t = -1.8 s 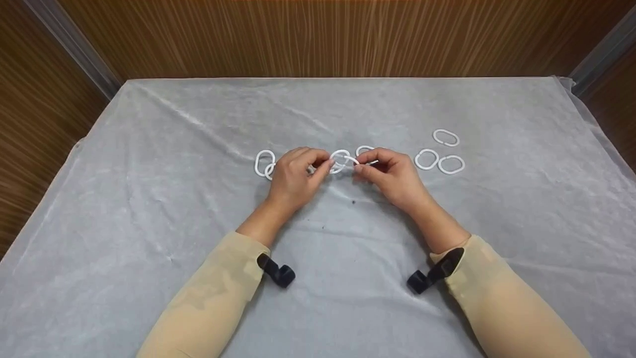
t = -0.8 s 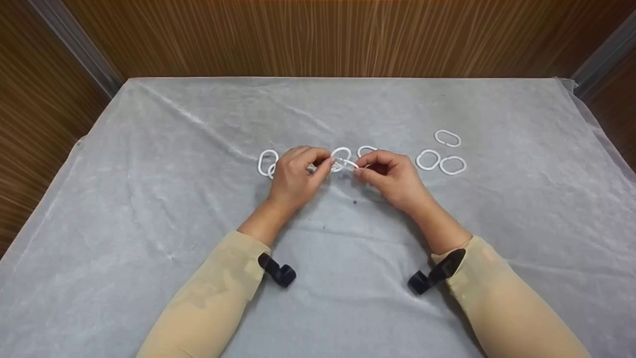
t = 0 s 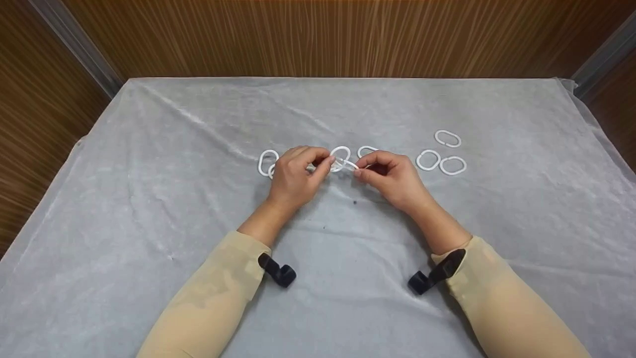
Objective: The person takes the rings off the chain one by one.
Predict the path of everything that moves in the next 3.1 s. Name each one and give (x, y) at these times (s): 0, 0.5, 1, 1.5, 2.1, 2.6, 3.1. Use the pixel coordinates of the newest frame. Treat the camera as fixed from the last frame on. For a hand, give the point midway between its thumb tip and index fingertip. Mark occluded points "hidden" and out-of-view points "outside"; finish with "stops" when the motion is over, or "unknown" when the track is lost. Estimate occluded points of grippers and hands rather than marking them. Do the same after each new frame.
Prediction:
right hand: (361, 170) (361, 169) (361, 170) (361, 170) (362, 170) (363, 168) (370, 158)

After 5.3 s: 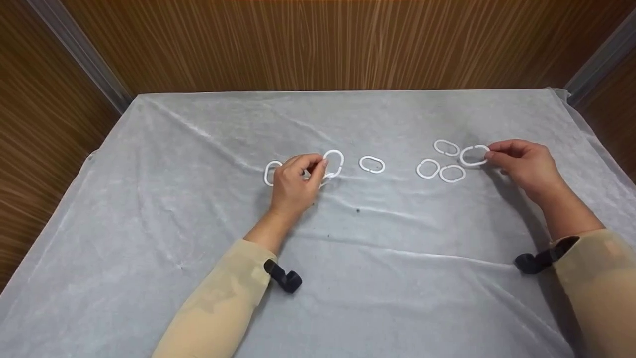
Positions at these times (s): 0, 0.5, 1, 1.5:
right hand: (489, 151) (489, 153) (489, 152) (467, 140)

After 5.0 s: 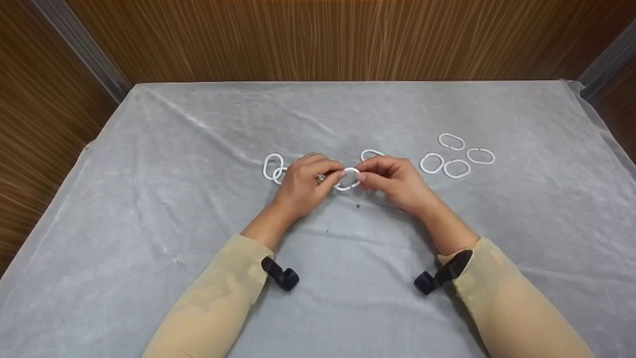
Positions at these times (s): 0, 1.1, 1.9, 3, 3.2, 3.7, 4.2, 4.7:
chain of white plastic rings: (314, 176) (312, 171) (316, 169) (317, 170) (317, 169) (318, 168) (319, 168) (336, 164)
white plastic oval ring: (348, 179) (354, 164) (357, 162) (357, 163) (357, 163) (357, 164) (358, 160) (358, 159)
left hand: (350, 170) (341, 156) (343, 164) stops
right hand: (362, 173) (371, 161) stops

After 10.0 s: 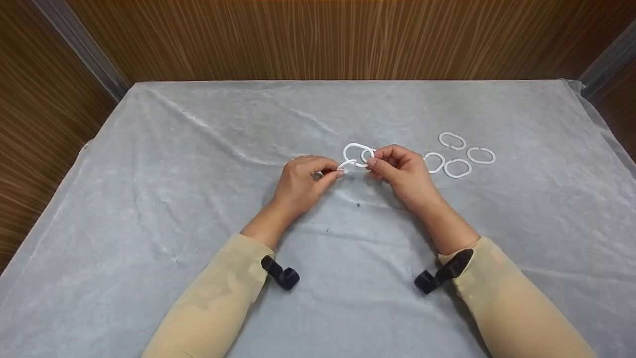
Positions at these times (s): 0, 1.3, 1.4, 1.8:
white plastic oval ring: (360, 155) (366, 148) (367, 147) (374, 140)
right hand: (375, 160) (382, 151) (383, 150) (390, 142)

